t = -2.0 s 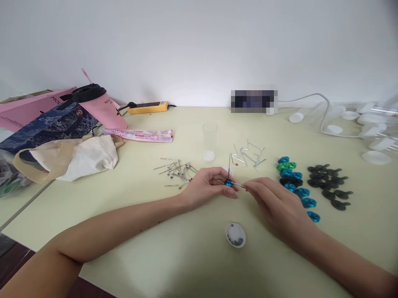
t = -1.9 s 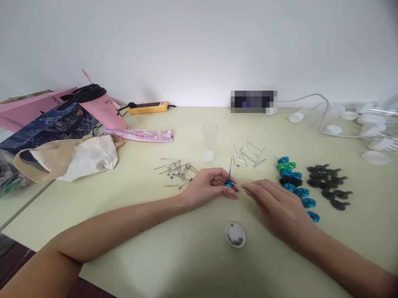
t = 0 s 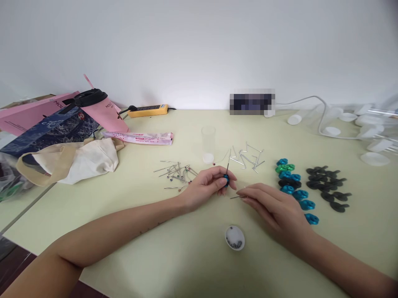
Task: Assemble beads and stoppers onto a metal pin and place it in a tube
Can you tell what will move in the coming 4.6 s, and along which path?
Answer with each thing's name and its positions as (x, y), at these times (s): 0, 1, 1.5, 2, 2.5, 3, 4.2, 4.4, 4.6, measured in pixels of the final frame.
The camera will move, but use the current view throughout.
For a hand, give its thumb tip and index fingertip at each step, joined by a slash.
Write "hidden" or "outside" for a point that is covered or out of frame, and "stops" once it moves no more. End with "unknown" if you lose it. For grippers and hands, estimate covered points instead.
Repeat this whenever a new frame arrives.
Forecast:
shiny blue bead: (226, 179) (229, 182) (229, 184) (230, 186) (228, 184) (225, 186) (232, 193) stops
bent metal pin with a red tip: (228, 166) (230, 167) (233, 171) (233, 172) (234, 172) (236, 173) (248, 191) (250, 194) (250, 197)
left hand: (231, 179)/(237, 180) (234, 182)/(231, 180) (234, 180)/(235, 181) (235, 184)/(235, 182) (239, 192)/(232, 184) (239, 193)/(229, 184) (242, 202)/(245, 193) (242, 198)/(246, 197) (243, 200)/(245, 201)
right hand: (250, 198)/(239, 196) (253, 192)/(243, 189) (245, 193)/(236, 195) (246, 192)/(239, 196) (244, 193)/(254, 206) (244, 192)/(249, 198) (268, 189)/(261, 187) (269, 191)/(260, 190) (269, 195)/(262, 194)

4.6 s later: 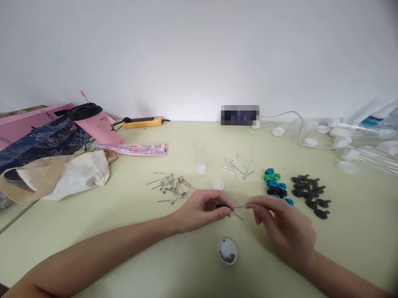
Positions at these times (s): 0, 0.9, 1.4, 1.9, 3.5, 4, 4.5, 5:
shiny blue bead: (221, 206) (221, 195) (221, 196) (219, 191) (222, 193) (223, 194) (224, 197) (226, 199)
bent metal pin with a red tip: (239, 207) (225, 181) (222, 181) (221, 175) (203, 194) (203, 193) (205, 190) (208, 193)
black plastic propeller piece: hidden hidden hidden hidden (298, 188) (256, 197) (240, 199) (244, 200)
left hand: (233, 210)/(235, 211) (227, 198)/(230, 198) (229, 206)/(226, 195) (221, 190)/(227, 191) (227, 200)/(219, 191) (226, 200)/(220, 190) (227, 202)/(227, 193) (228, 206)/(229, 196)
right hand: (257, 205)/(250, 204) (247, 187)/(240, 186) (234, 205)/(229, 209) (286, 170)/(278, 169) (294, 189)/(313, 196) (264, 196)/(272, 204) (244, 196)/(241, 202) (247, 203)/(232, 189)

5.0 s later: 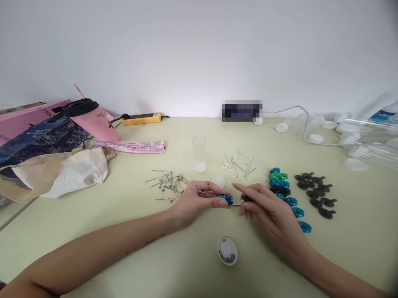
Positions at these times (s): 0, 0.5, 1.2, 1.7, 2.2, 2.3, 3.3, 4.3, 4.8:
shiny blue bead: (227, 199) (228, 199) (228, 200) (229, 200) (229, 203) (229, 203) (230, 206) (230, 208) (231, 210)
bent metal pin with a red tip: (208, 192) (208, 194) (209, 194) (210, 195) (210, 196) (210, 196) (210, 197) (211, 199) (212, 201)
black plastic propeller piece: (246, 199) (246, 204) (243, 207) (242, 208) (242, 211) (242, 211) (244, 211) (244, 212) (245, 216)
left hand: (229, 205)/(230, 195) (229, 204)/(229, 196) (229, 204)/(230, 197) (231, 207)/(231, 199) (231, 209)/(232, 201) (232, 209)/(232, 202) (232, 213)/(232, 205) (232, 217)/(232, 205) (232, 218)/(233, 206)
right hand: (249, 203)/(234, 188) (244, 206)/(240, 198) (244, 208)/(238, 204) (245, 211)/(239, 207) (245, 212)/(240, 210) (245, 212)/(240, 208) (244, 215)/(242, 211) (245, 213)/(245, 212) (251, 208)/(242, 206)

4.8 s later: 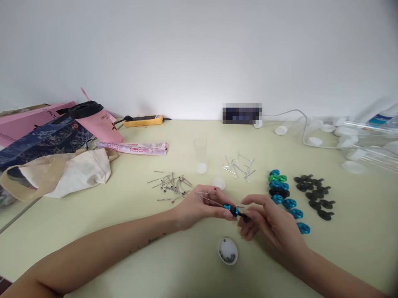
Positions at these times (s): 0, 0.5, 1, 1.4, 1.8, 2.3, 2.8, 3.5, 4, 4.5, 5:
shiny blue bead: (231, 210) (225, 196) (227, 201) (229, 205) stops
bent metal pin with a red tip: (213, 201) (205, 191) (208, 194) (210, 198) stops
black plastic propeller piece: (245, 217) (239, 201) (240, 206) (242, 210) stops
left hand: (232, 218)/(233, 207) (226, 200)/(225, 194) (229, 207)/(228, 200) (232, 214)/(230, 204) stops
right hand: (250, 208)/(242, 207) (255, 209)/(237, 195) (244, 212)/(241, 205) (246, 212)/(240, 213) (247, 211)/(237, 207) (248, 209)/(238, 205) (244, 209)/(241, 222) (242, 211)/(240, 210) stops

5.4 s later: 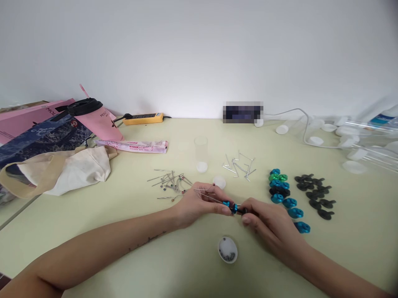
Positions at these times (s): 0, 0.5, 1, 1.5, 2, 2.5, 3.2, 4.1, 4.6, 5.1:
shiny blue bead: (231, 206) (230, 203) (229, 204) (231, 206) (227, 199) (228, 200) (229, 203) (230, 204) (228, 200) (228, 200)
left hand: (232, 215)/(230, 205) (232, 210)/(230, 201) (232, 210)/(230, 201) (232, 214)/(230, 204) (229, 206)/(228, 197) (230, 206)/(229, 197) (231, 211)/(230, 201) (232, 212)/(230, 202) (231, 207)/(229, 198) (230, 205)/(229, 197)
right hand: (241, 210)/(244, 222) (243, 206)/(242, 219) (240, 210)/(238, 214) (243, 210)/(246, 225) (251, 209)/(234, 198) (244, 209)/(234, 197) (242, 208)/(241, 216) (243, 209)/(243, 220) (250, 203)/(239, 207) (251, 202)/(237, 200)

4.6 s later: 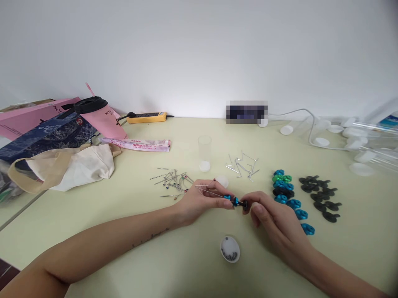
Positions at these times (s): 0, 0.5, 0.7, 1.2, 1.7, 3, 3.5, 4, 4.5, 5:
right hand: (253, 203)/(242, 207) (255, 202)/(240, 199) (256, 204)/(240, 202) (244, 211)/(243, 220) (244, 210)/(242, 211) (244, 210)/(244, 217) (243, 212)/(245, 222) (243, 212)/(247, 224) (244, 212)/(242, 217) (245, 209)/(247, 221)

